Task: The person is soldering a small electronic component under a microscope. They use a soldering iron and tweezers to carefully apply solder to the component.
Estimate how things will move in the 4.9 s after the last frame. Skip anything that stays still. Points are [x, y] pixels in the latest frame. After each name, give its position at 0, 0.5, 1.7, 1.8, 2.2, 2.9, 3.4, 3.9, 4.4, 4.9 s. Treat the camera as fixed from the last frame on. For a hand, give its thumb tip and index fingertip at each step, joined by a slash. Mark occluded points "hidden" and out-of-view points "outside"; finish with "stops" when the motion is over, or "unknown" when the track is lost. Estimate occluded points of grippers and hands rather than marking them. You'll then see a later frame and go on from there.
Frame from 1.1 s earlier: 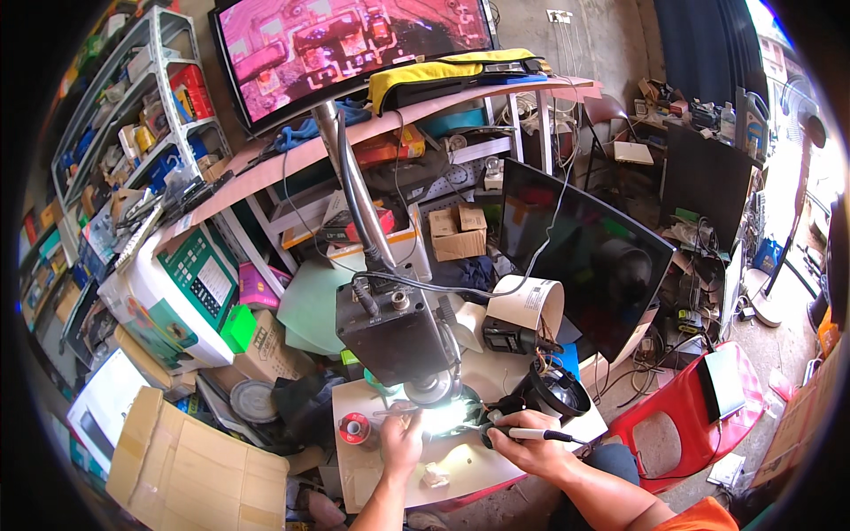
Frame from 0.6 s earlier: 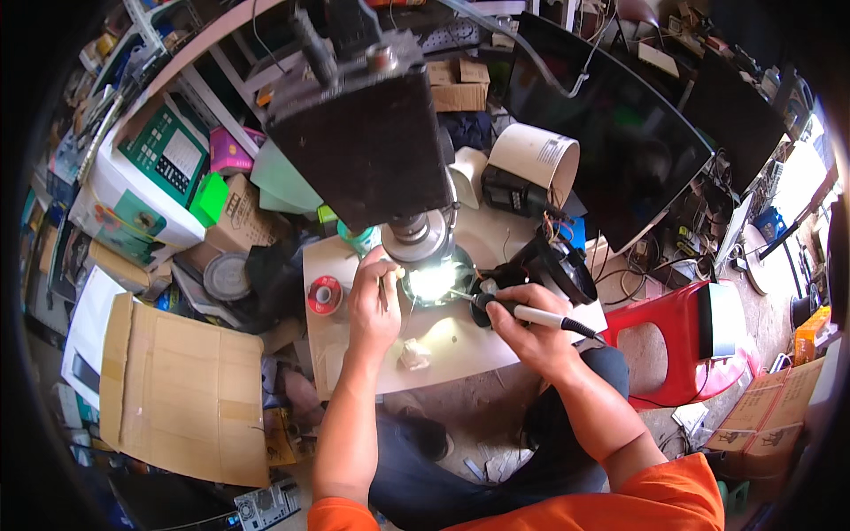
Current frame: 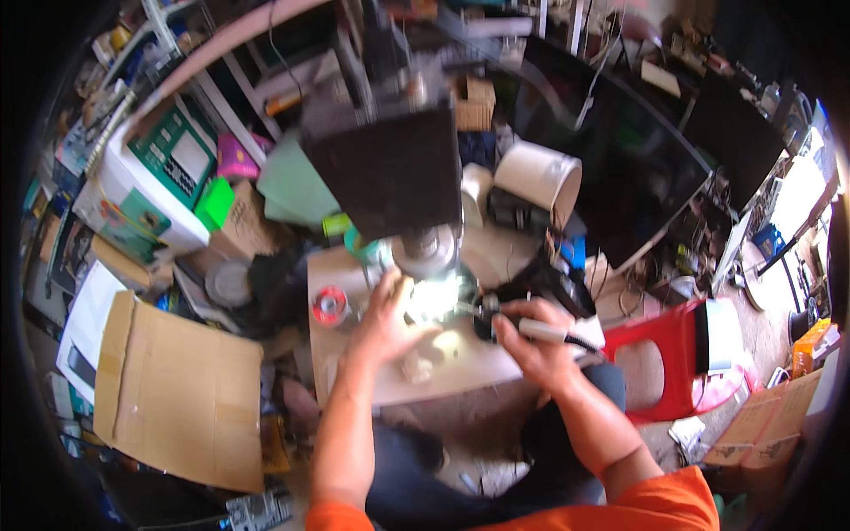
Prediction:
metal tweezers: hidden hidden [361, 288] [361, 297] [363, 312] [408, 317] [411, 320] [420, 315] [424, 312] [429, 305]
left hand: [435, 331]/[411, 274] [445, 325]/[427, 272] [372, 292]/[372, 274] [363, 291]/[365, 276] [383, 288]/[383, 279] [436, 303]/[429, 262] [437, 304]/[435, 266] [437, 291]/[437, 263] [444, 283]/[444, 261] [451, 282]/[444, 260]

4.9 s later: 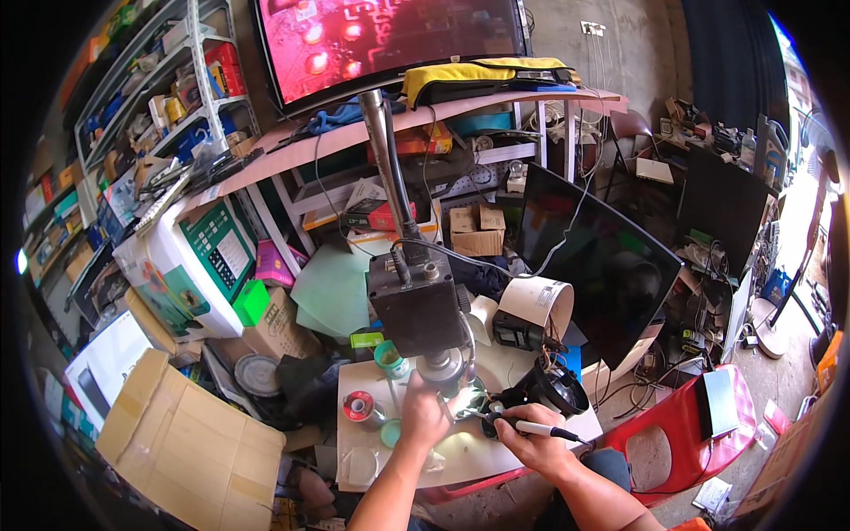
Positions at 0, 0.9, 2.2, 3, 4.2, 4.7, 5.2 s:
metal tweezers: [445, 409] [381, 399] [396, 384] [410, 390] stops
left hand: [464, 390]/[458, 373] [394, 394]/[388, 381] [424, 390]/[423, 384] [437, 399]/[434, 393] stops

